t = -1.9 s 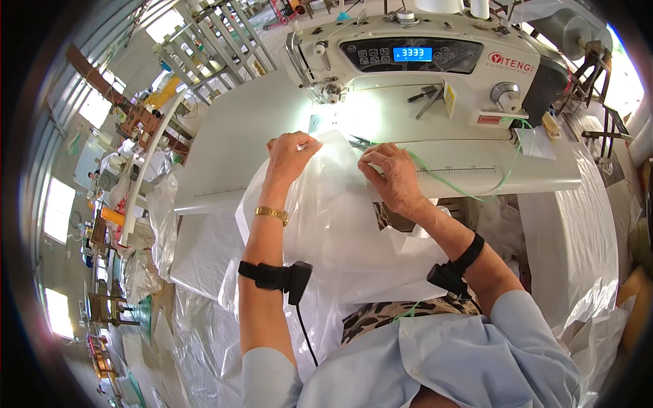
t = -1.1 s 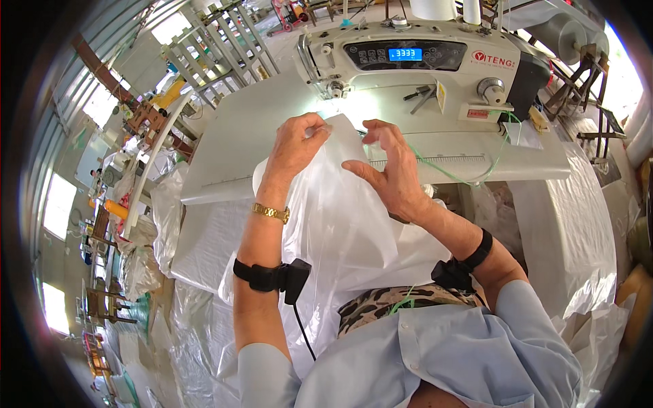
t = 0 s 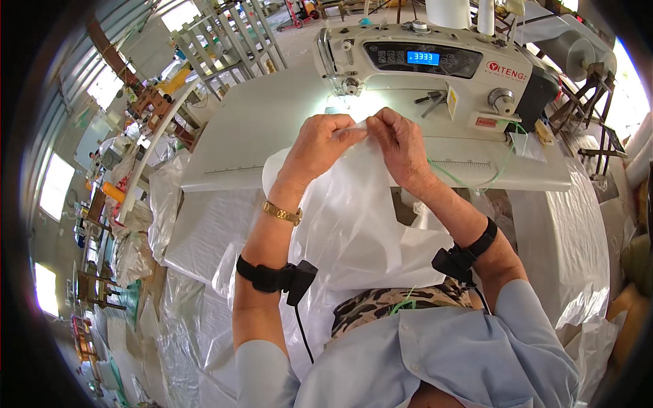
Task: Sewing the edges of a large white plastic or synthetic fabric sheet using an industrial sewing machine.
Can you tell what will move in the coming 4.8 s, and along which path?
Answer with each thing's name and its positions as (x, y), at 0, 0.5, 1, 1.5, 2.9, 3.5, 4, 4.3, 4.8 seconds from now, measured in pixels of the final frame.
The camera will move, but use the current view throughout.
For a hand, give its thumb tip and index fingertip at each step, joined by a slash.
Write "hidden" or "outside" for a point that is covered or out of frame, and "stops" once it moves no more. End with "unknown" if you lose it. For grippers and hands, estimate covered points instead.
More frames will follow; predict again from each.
white translucent plastic sheet: (342, 209) (336, 196) (327, 205) (343, 216) (332, 222) (346, 215) (346, 206) (349, 215) (336, 205)
thread snips with green cord: (372, 134) (372, 134) (372, 134) (372, 134) (372, 134) (398, 110) (398, 117) stops
left hand: (365, 134)/(348, 135) (351, 117)/(331, 125) (325, 104)/(309, 119) (334, 118)/(317, 141) (340, 127)/(328, 140) (349, 129)/(341, 134) (343, 124)/(337, 123) (352, 151)/(349, 132) (345, 148)/(345, 130)
right hand: (371, 121)/(375, 128) (356, 232)/(321, 213) (376, 218)/(379, 214) (358, 157)/(366, 154) (354, 170)/(349, 140) (371, 135)/(368, 129) (355, 141)/(354, 131) (353, 142)/(353, 130) (348, 139)/(355, 134)

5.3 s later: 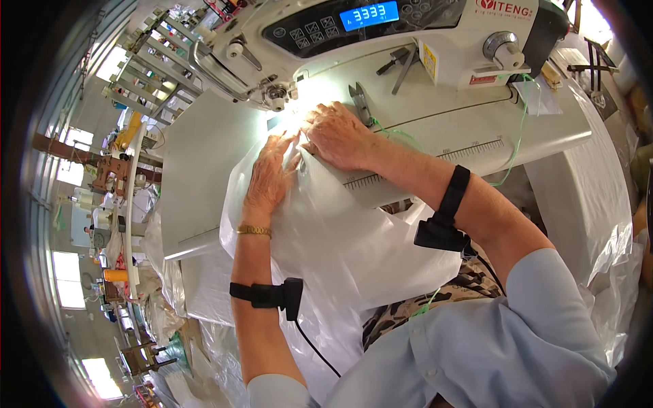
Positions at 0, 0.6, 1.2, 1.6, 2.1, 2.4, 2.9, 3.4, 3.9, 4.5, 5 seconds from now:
white translucent plastic sheet: (332, 230) (326, 240) (296, 246) (294, 259) (298, 246) (303, 272) (304, 272) (302, 275) (284, 321) (289, 308) (289, 285)
left hand: (298, 158)/(296, 134) (282, 184)/(276, 163) (315, 331)/(311, 333) (213, 352)/(216, 358) (224, 347)/(212, 337) (312, 308)/(298, 289) (274, 304)/(271, 305) (264, 307)/(267, 309) (195, 307)/(201, 311) (215, 321)/(217, 322) (236, 339)/(231, 340)
right hand: (309, 145)/(315, 134) (306, 130)/(293, 117) (323, 283)/(316, 277) (338, 311)/(336, 313) (338, 310)/(334, 314) (335, 320)/(331, 321) (341, 337)/(346, 338) (330, 264)/(333, 248) (295, 319)/(285, 325) (303, 279)/(305, 253) (299, 299)/(299, 301)

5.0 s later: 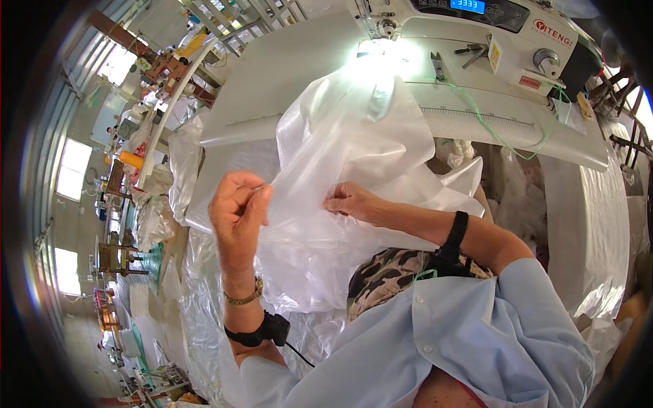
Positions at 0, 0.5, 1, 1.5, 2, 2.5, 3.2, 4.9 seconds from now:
white translucent plastic sheet: (332, 173) (329, 181) (329, 180) (330, 181) (343, 186) (343, 188) (346, 181) (334, 185)
left hand: (267, 185)/(260, 187) (254, 200)/(247, 207) (270, 209)/(265, 216) (396, 274)/(387, 272) (391, 253)/(389, 243) (376, 224)/(376, 228) (360, 219)/(362, 224) (300, 205)/(299, 202)
right hand: (324, 206)/(322, 210) (360, 215)/(359, 214) (351, 217)/(352, 218) (334, 213)/(338, 206) (392, 241)/(392, 241) (393, 254)/(390, 245) (416, 199)/(415, 185) (327, 216)/(323, 177)

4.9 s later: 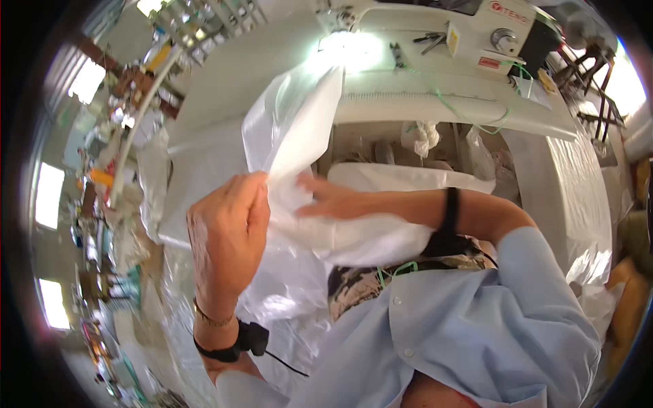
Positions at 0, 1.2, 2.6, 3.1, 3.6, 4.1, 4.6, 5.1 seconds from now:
white translucent plastic sheet: (301, 173) (292, 187) (289, 144) (287, 150) (293, 169) (309, 154) (285, 142) (247, 129)
left hand: (268, 190)/(266, 186) (334, 240)/(333, 225) (328, 107)/(331, 111) (332, 100)/(328, 81) (323, 248)/(316, 242) (322, 234)/(317, 214) (211, 213)/(201, 203) (199, 203)/(197, 196)
right hand: (297, 208)/(290, 172) (335, 100)/(331, 87) (328, 97)/(323, 75) (338, 79)/(326, 65) (370, 172)/(375, 165) (409, 155)/(384, 151) (414, 176)/(400, 177) (338, 206)/(338, 213)

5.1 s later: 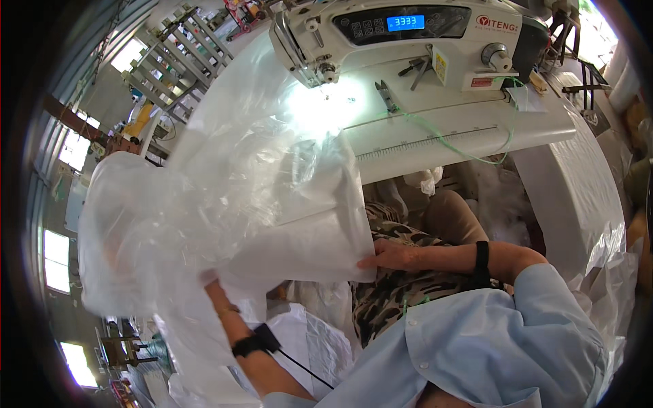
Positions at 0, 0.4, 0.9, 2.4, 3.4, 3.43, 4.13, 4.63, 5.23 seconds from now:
white translucent plastic sheet: (245, 194) (274, 207) (282, 220) (288, 245) (286, 273) (286, 274) (270, 256) (276, 259) (283, 266)
left hand: (214, 273)/(210, 266) (339, 292)/(333, 276) (287, 245)/(246, 230) (359, 262)/(350, 256) (366, 271)/(364, 272) (365, 272)/(364, 273) (312, 288)/(309, 285) (366, 299)/(366, 288) (362, 299)/(353, 272)
right hand: (357, 268)/(358, 271) (370, 266)/(364, 264) (365, 226)/(365, 207) (365, 303)/(372, 298) (379, 312)/(386, 305) (380, 316)/(386, 309) (329, 226)/(327, 212) (377, 243)/(372, 238) (343, 146)/(330, 140)

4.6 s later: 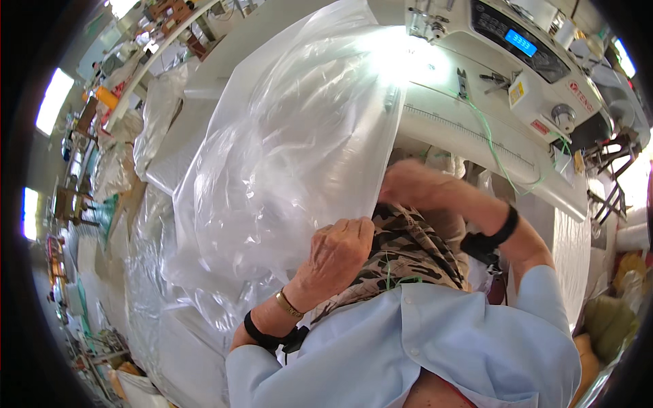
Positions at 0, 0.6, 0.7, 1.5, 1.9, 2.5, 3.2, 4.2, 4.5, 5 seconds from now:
white translucent plastic sheet: (286, 158) (292, 167) (292, 159) (318, 99) (301, 105) (312, 130) (295, 138) (327, 147) (274, 123) (290, 147)
left hand: (356, 240)/(362, 228) (351, 238)/(359, 206) (349, 238)/(358, 207) (374, 142)/(378, 141) (396, 91)/(390, 97) (368, 252)/(373, 242) (306, 246)/(308, 240) (281, 183)/(284, 177) (153, 150)/(152, 142) (286, 255)/(287, 248)
right hand: (383, 197)/(379, 191) (405, 98)/(396, 86) (402, 95)/(400, 82) (396, 93)/(400, 76) (402, 90)/(399, 79) (420, 132)/(421, 110) (390, 140)/(345, 151) (430, 195)/(419, 206) (367, 201)/(360, 213) (353, 197)/(349, 203)

